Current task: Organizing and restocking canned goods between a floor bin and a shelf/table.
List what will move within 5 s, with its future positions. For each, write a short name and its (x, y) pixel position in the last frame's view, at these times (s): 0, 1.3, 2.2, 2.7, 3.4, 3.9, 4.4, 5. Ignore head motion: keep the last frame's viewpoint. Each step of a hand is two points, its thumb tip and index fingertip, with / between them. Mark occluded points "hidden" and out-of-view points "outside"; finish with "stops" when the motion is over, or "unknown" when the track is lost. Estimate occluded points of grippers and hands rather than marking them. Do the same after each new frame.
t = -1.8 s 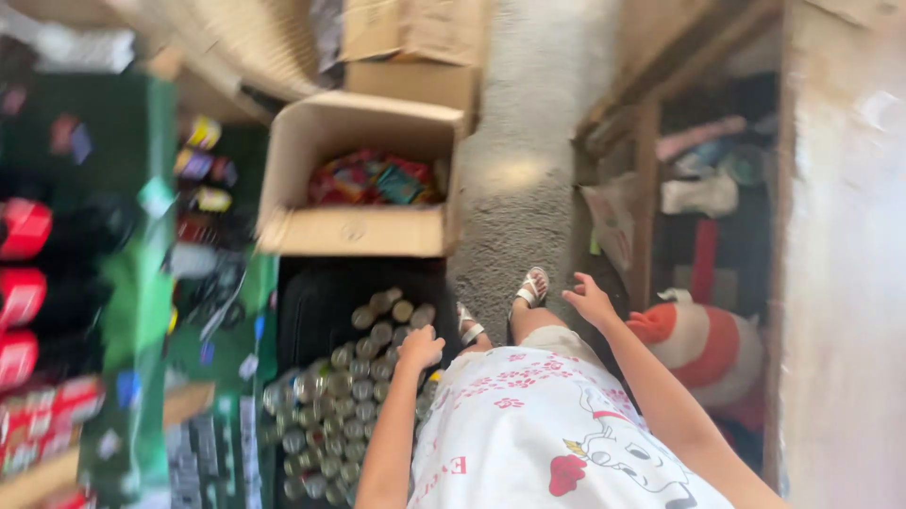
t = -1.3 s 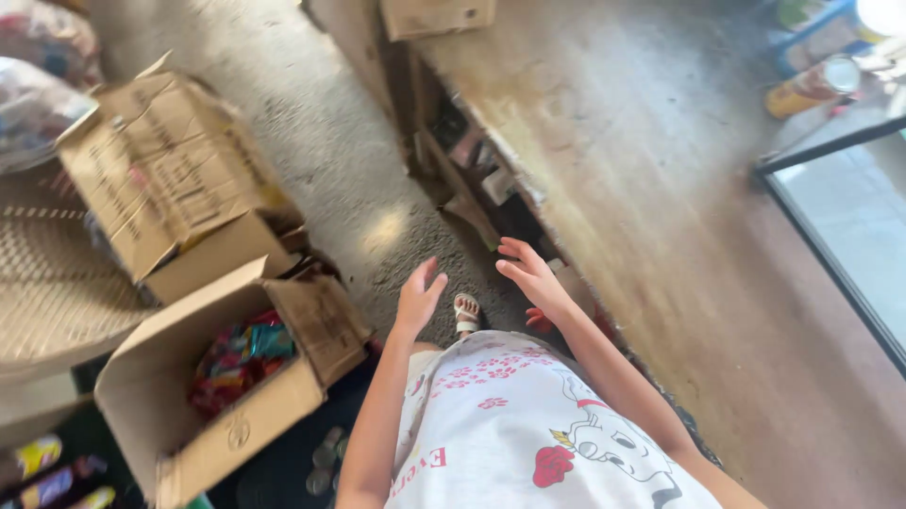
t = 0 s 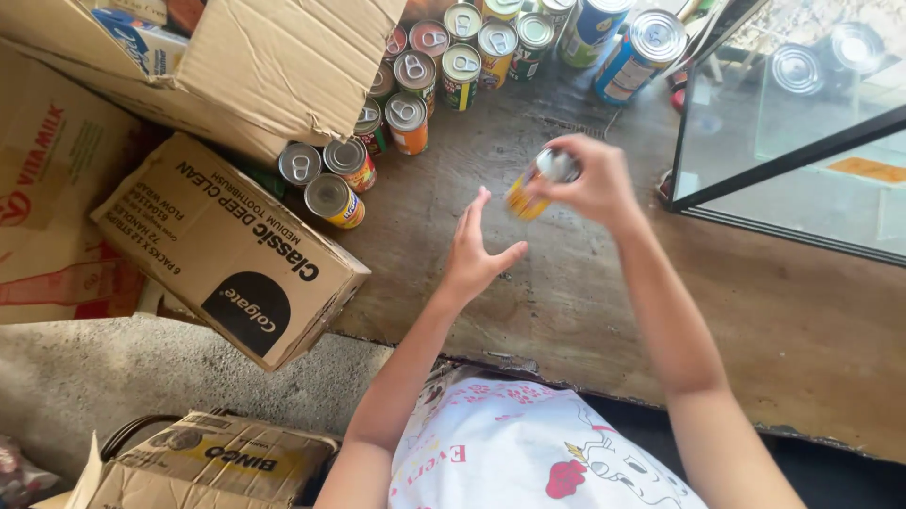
small orange can: (544, 182) (469, 228) (485, 357) outside outside outside outside outside
green can with yellow stripe: (460, 76) (439, 187) (437, 313) (431, 492) outside outside outside outside
yellow-orange labeled can: (495, 54) (495, 54) (501, 89) (425, 383) outside outside outside outside
small dark green can: (531, 45) hidden hidden hidden outside outside outside hidden
left hand: (524, 244)/(493, 191) (499, 256)/(478, 210) (520, 359)/(491, 329) (536, 493)/(490, 486) outside outside outside outside
right hand: (531, 188)/(547, 150) (464, 56)/outside (487, 106)/(516, 69) (425, 392)/(406, 365) outside outside outside outside

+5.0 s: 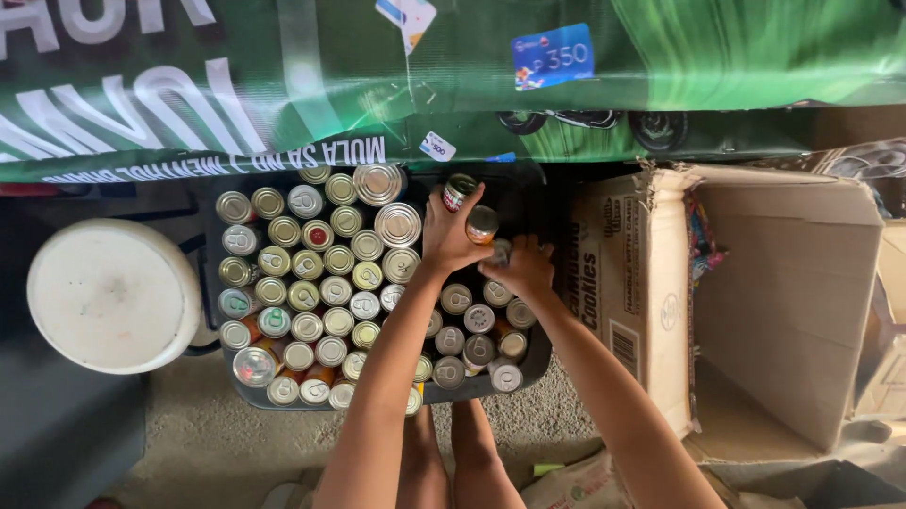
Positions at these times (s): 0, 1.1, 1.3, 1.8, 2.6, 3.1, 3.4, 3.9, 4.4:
left hand: (490, 247)/(481, 182) (483, 302)/(495, 274) (476, 389)/(485, 366) (473, 466)/(491, 450) outside outside outside outside outside
right hand: (482, 271)/(519, 237) (489, 330)/(512, 302) (489, 404)/(522, 384) (518, 492)/(554, 477) outside outside outside outside outside

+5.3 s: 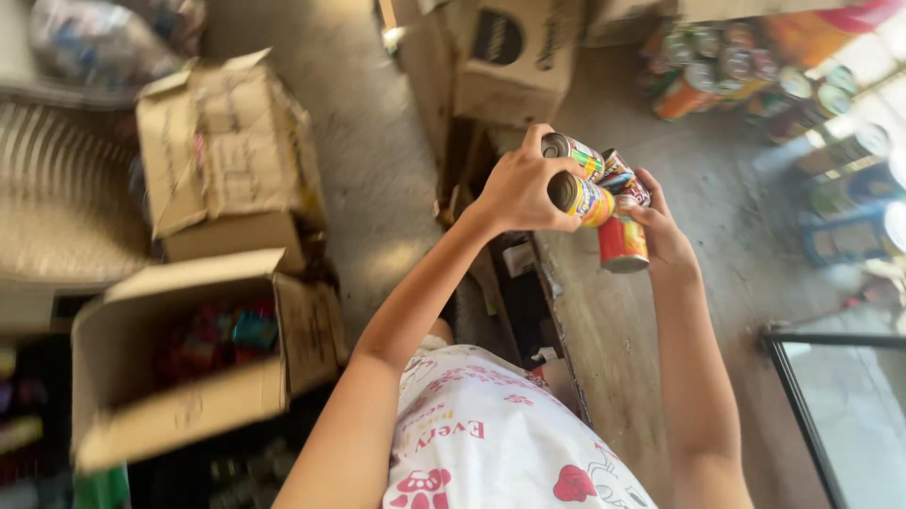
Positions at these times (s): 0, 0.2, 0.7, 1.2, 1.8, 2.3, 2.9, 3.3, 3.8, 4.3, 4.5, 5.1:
yellow can with blue lettering: (580, 198) (495, 256) (275, 481) outside outside outside outside outside hidden hidden hidden hidden
green and white labeled can: (572, 154) (455, 237) outside outside outside outside outside outside outside outside outside hidden
red and yellow can: (623, 240) (564, 270) (366, 395) (300, 490) outside outside outside outside outside outside hidden hidden
dark red-brown labeled can: (620, 180) (522, 223) (281, 426) outside outside outside outside outside outside outside outside outside
left hand: (570, 224)/(578, 177) (488, 300)/(469, 249) outside outside outside outside outside outside outside outside outside outside
right hand: (632, 211)/(636, 173) (559, 257)/(533, 208) (322, 428)/(294, 397) outside outside outside outside outside outside outside outside outside

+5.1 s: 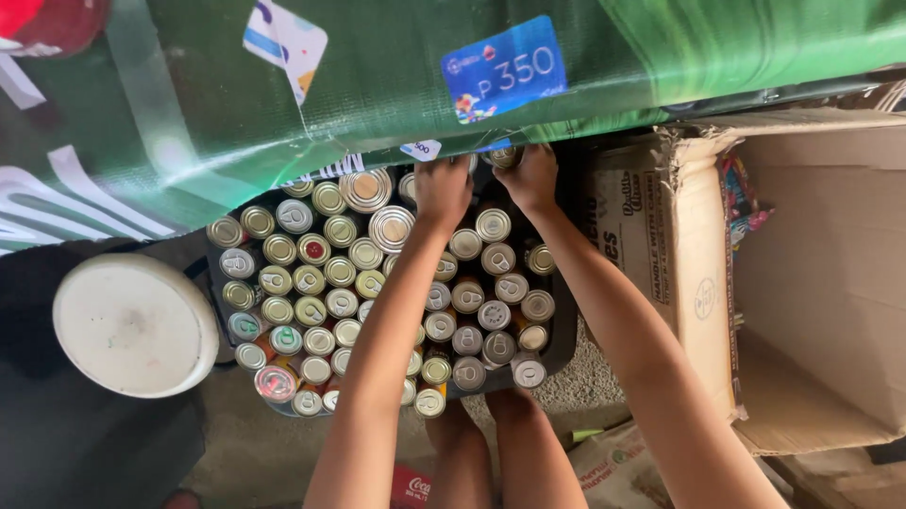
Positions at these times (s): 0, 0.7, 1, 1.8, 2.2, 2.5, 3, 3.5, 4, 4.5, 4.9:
left hand: (466, 179)/(467, 147) (438, 169)/(446, 144) (444, 177)/(439, 136) (475, 339)/(469, 306) (504, 409)/(494, 373) (517, 427)/(516, 393) (540, 438)/(539, 408) (631, 492)/(639, 465) outside outside outside
right hand: (496, 168)/(511, 133) (460, 196)/(468, 155) (471, 201)/(476, 179) (495, 306)/(505, 276) (500, 358)/(516, 306) (598, 373)/(612, 360) outside outside outside outside outside

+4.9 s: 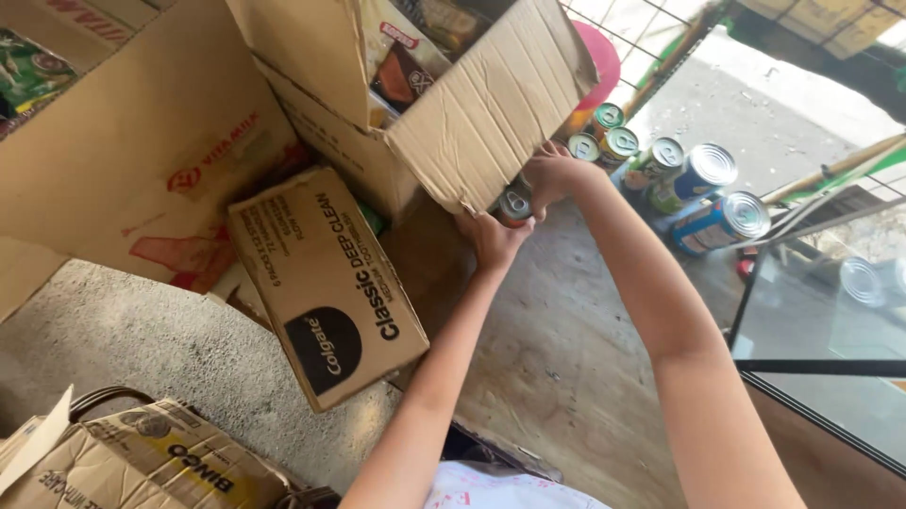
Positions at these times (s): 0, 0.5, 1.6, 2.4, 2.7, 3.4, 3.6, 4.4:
bunch of seven pull-tab cans: (515, 202) (521, 202) (562, 284) (687, 388) (721, 397) (699, 382) (704, 388) outside
left hand: (531, 219)/(468, 193) (536, 219)/(467, 178) (602, 344)/(541, 286) (734, 471)/(701, 410) (725, 476)/(680, 399) (674, 456)/(686, 342) (690, 469)/(703, 360) outside
right hand: (546, 220)/(541, 188) (498, 169)/(497, 132) (547, 276)/(555, 233) (724, 419)/(729, 359) (837, 507)/(891, 462) (758, 466)/(772, 364) (766, 467)/(767, 362) outside/(777, 508)

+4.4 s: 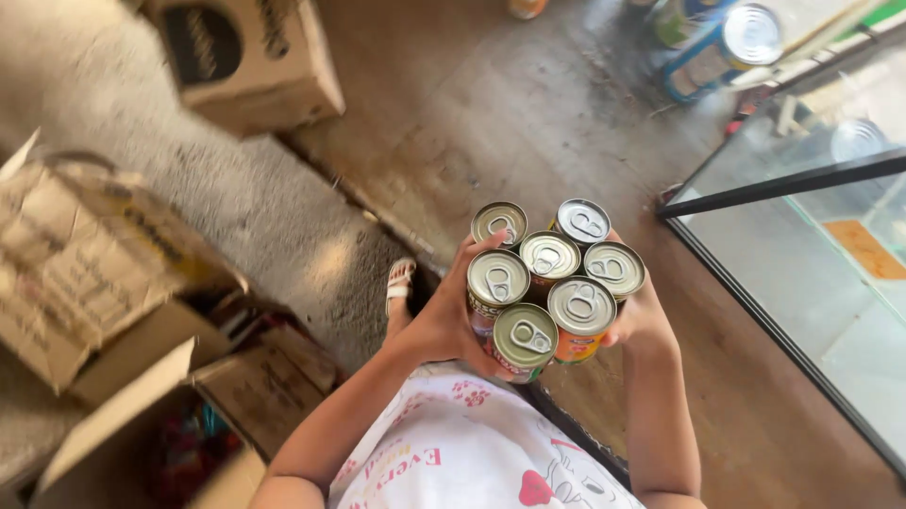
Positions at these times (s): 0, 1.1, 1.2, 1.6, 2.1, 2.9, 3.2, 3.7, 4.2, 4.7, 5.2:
bunch of seven pull-tab cans: (548, 287) outside outside outside outside outside outside outside outside outside hidden
left hand: (508, 374)/(499, 233) outside outside outside outside outside outside outside outside outside outside
right hand: (609, 344)/(574, 224) outside outside outside outside outside outside outside outside outside outside

